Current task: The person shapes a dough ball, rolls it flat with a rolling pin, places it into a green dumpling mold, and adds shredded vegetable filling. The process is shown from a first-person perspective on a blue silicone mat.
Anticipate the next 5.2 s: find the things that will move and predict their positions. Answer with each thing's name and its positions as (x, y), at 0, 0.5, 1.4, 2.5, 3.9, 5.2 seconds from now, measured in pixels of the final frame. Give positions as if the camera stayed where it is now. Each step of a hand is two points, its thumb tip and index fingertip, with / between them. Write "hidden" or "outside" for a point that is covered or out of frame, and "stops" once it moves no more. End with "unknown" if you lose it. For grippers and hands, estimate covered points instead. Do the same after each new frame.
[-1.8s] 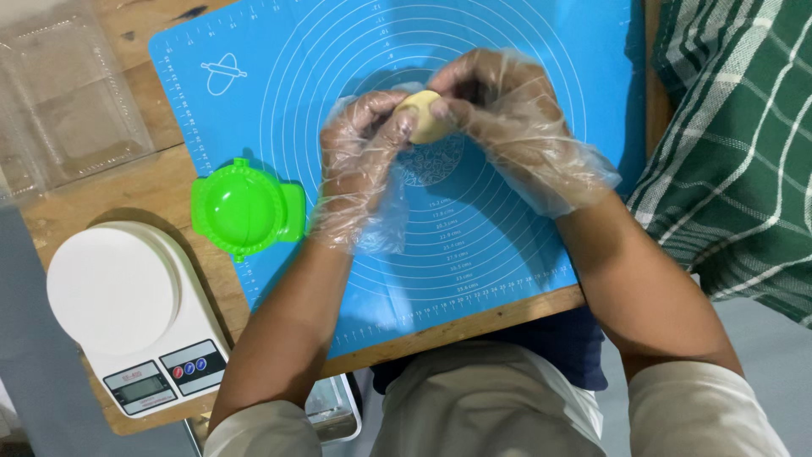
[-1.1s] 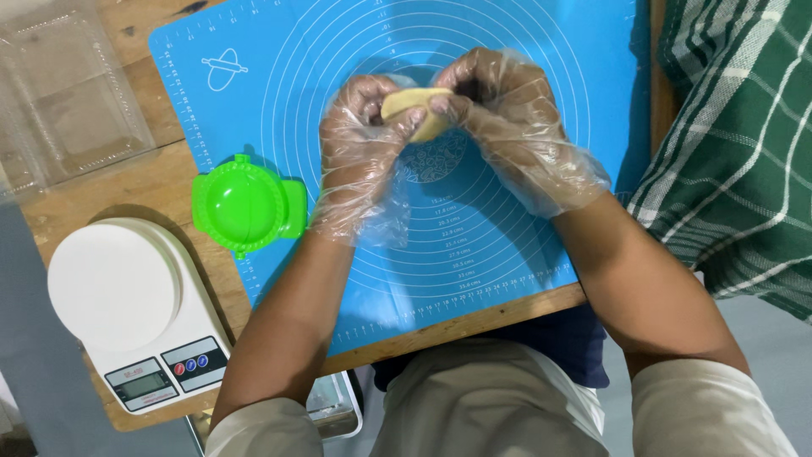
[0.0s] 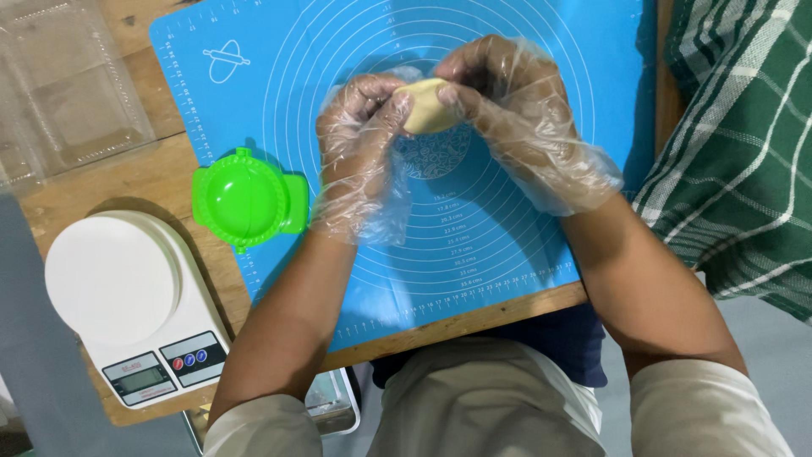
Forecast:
pale yellow dough piece: (426, 105) (431, 107) (430, 106) (421, 91) stops
left hand: (405, 97)/(402, 89) (415, 100)/(412, 84) (408, 98)/(405, 93) (429, 100)/(414, 74) (419, 103)/(397, 64) (391, 85)/(389, 76)
right hand: (440, 94)/(443, 74) (440, 105)/(442, 89) (450, 105)/(448, 81) (440, 97)/(445, 74) (436, 95)/(441, 76) (437, 76)/(445, 66)

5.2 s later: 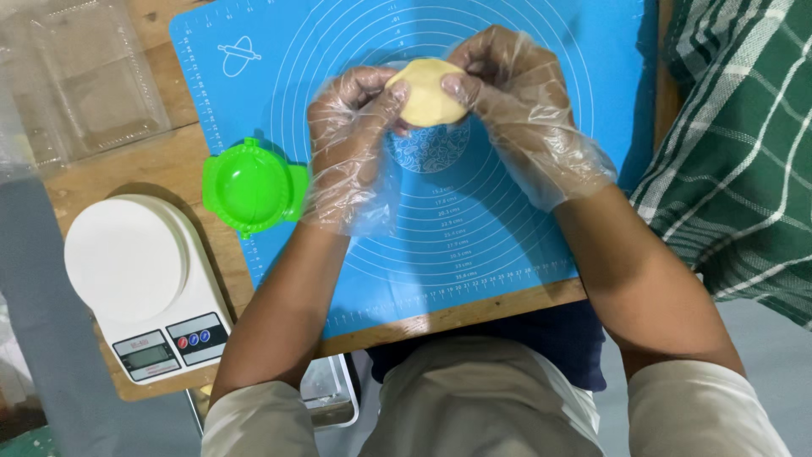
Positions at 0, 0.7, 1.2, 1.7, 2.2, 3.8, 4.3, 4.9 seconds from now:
pale yellow dough piece: (428, 93) (405, 89) (411, 86) (419, 93) (426, 95) hidden (433, 109) (433, 109)
left hand: (400, 86)/(398, 78) (380, 84)/(368, 64) (387, 90)/(374, 60) (408, 91)/(400, 78) (394, 82)/(393, 88) (305, 43)/(324, 43) (297, 43)/(315, 45) (291, 46)/(308, 45)
right hand: (445, 79)/(453, 71) (432, 87)/(438, 76) (431, 86)/(439, 69) (425, 84)/(435, 88) (426, 87)/(434, 83) (343, 94)/outside (361, 108)/(361, 9) (355, 86)/outside

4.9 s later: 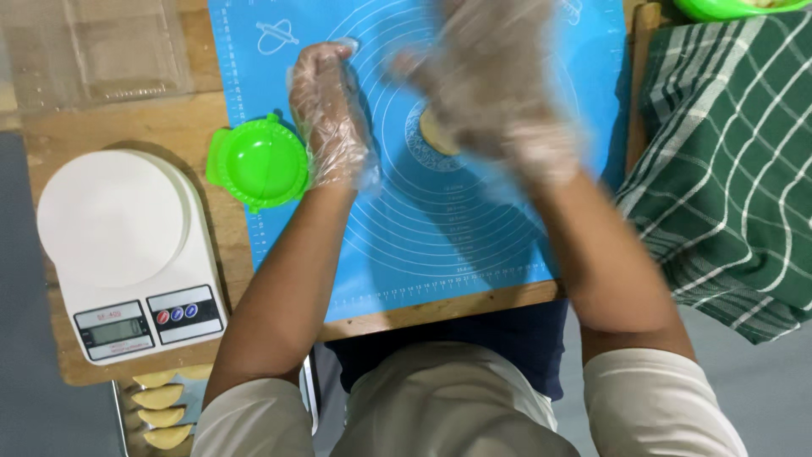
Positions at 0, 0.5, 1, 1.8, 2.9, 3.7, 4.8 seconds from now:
wooden rolling pin: (638, 89) (638, 89) (638, 89) (599, 112) (472, 114) (468, 132) (466, 121)
left hand: (330, 47)/(346, 49) (330, 48)/(355, 52) (408, 85)/(418, 86) (420, 109)/(431, 72) (412, 132)/(404, 118) (415, 152)/(404, 100) (425, 134)/(401, 82)
right hand: (391, 95)/(416, 2) (528, 76)/(560, 31) (593, 142)/(633, 110) (607, 164)/(625, 130) (606, 97)/(604, 87) (496, 114)/(503, 58) (502, 86)/(512, 33)

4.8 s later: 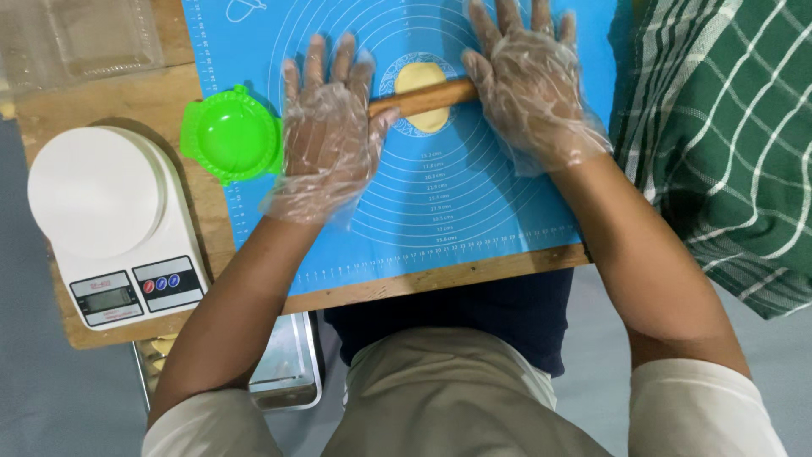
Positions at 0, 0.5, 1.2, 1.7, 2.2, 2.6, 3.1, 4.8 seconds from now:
wooden rolling pin: (431, 96) (417, 63) (422, 75) (427, 93) (440, 146) (449, 168) (443, 153) (430, 63)
left hand: (393, 114)/(364, 62) (373, 26)/outside (384, 49)/outside (388, 80)/(362, 18) (398, 168)/(375, 97) (400, 207)/(389, 145) (413, 183)/(394, 123) unknown
right hand: (468, 58)/outside outside (441, 13)/outside (447, 53)/(464, 0) (463, 157)/(478, 85) (481, 197)/(489, 128) (487, 157)/(478, 114) (470, 0)/outside

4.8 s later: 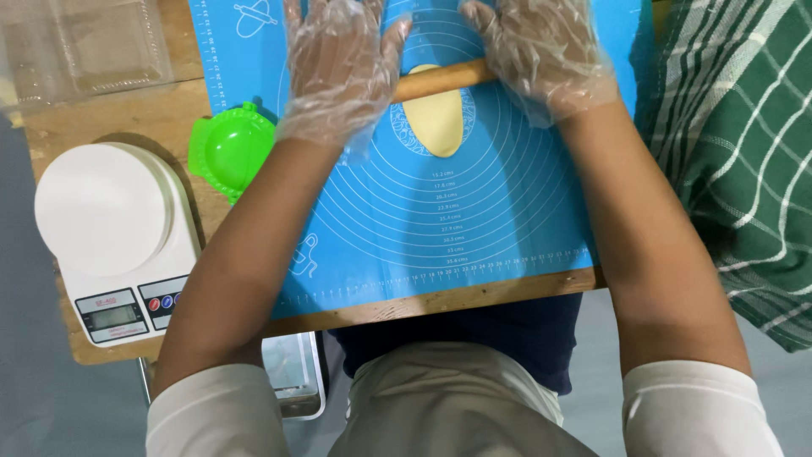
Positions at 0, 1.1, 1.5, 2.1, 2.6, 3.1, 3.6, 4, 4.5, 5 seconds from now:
wooden rolling pin: (441, 79) (461, 149) (464, 184) (451, 145) (444, 171) (462, 216) (450, 174) (444, 153) (450, 203) (454, 142)
right hand: (487, 15)/(494, 3) (492, 141)/(499, 77) (497, 215)/(509, 139) (502, 143)/(521, 135) (484, 176)/(509, 100) (504, 258)/(525, 182) (519, 198)/(517, 166) (490, 146)/(506, 94) (506, 226)/(505, 162) (497, 117)/(508, 53)

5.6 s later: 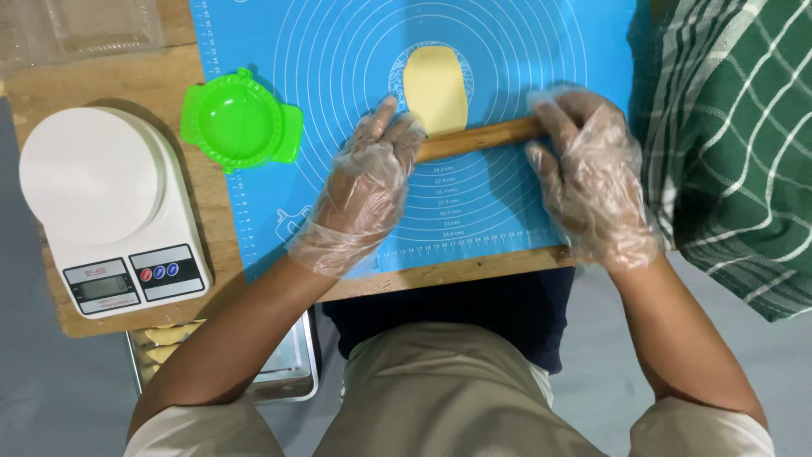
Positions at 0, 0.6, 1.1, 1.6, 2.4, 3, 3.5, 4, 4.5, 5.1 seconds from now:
pale yellow dough piece: (436, 94) (436, 94) (436, 94) (436, 94) (436, 94) (436, 94) (440, 97) (438, 101) (441, 96) (474, 58)
wooden rolling pin: (475, 138) (448, 65) (436, 37) (449, 31) (433, 48) (410, 28) outside outside hidden hidden
left hand: (404, 154)/(415, 126) (402, 43)/outside outside (393, 23)/(368, 14) (374, 18)/outside unknown
right hand: (528, 151)/(535, 99) (482, 26)/outside outside outside outside (445, 31)/outside outside outside outside (535, 1)/outside

